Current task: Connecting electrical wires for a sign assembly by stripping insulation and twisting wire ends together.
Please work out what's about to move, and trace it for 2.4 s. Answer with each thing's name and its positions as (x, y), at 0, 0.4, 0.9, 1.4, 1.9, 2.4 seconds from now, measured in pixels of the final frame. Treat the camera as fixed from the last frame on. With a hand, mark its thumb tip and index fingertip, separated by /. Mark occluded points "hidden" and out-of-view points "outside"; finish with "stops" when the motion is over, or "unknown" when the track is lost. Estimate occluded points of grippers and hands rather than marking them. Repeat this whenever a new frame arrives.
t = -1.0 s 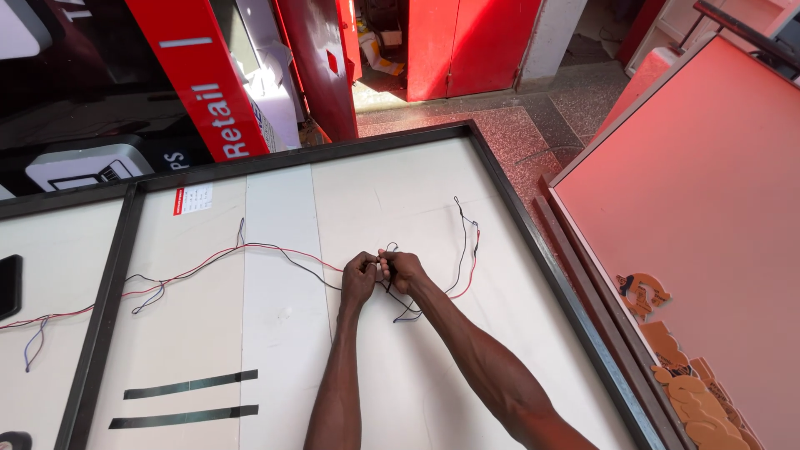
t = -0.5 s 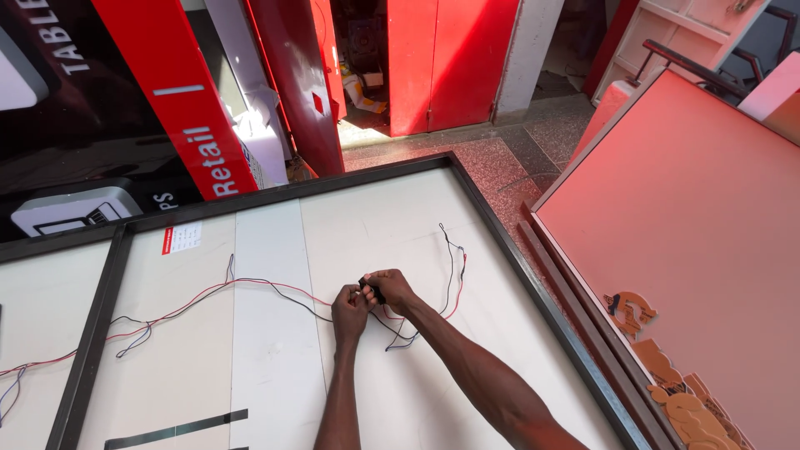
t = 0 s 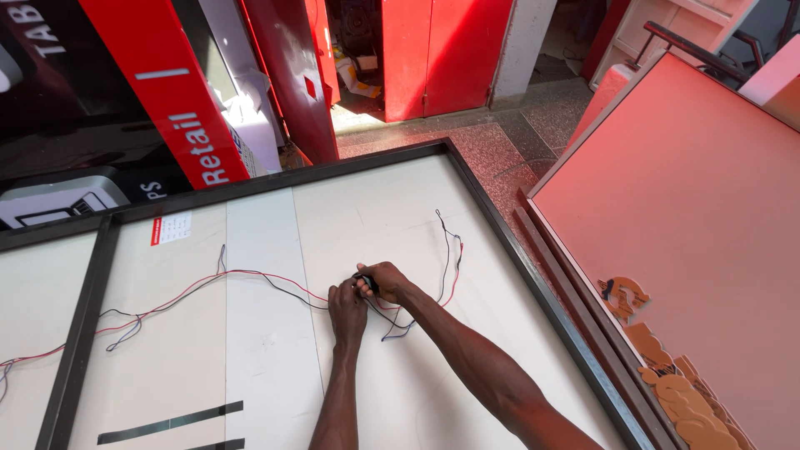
strip of black electrical tape: (368, 281) (343, 271) (357, 290) (364, 280) (363, 274) (362, 267)
right hand: (357, 265)/(355, 277) (370, 291)/(353, 264) (357, 293)/(350, 278) (368, 272)/(361, 276) (359, 263)/(360, 273) (358, 289)/(358, 256)

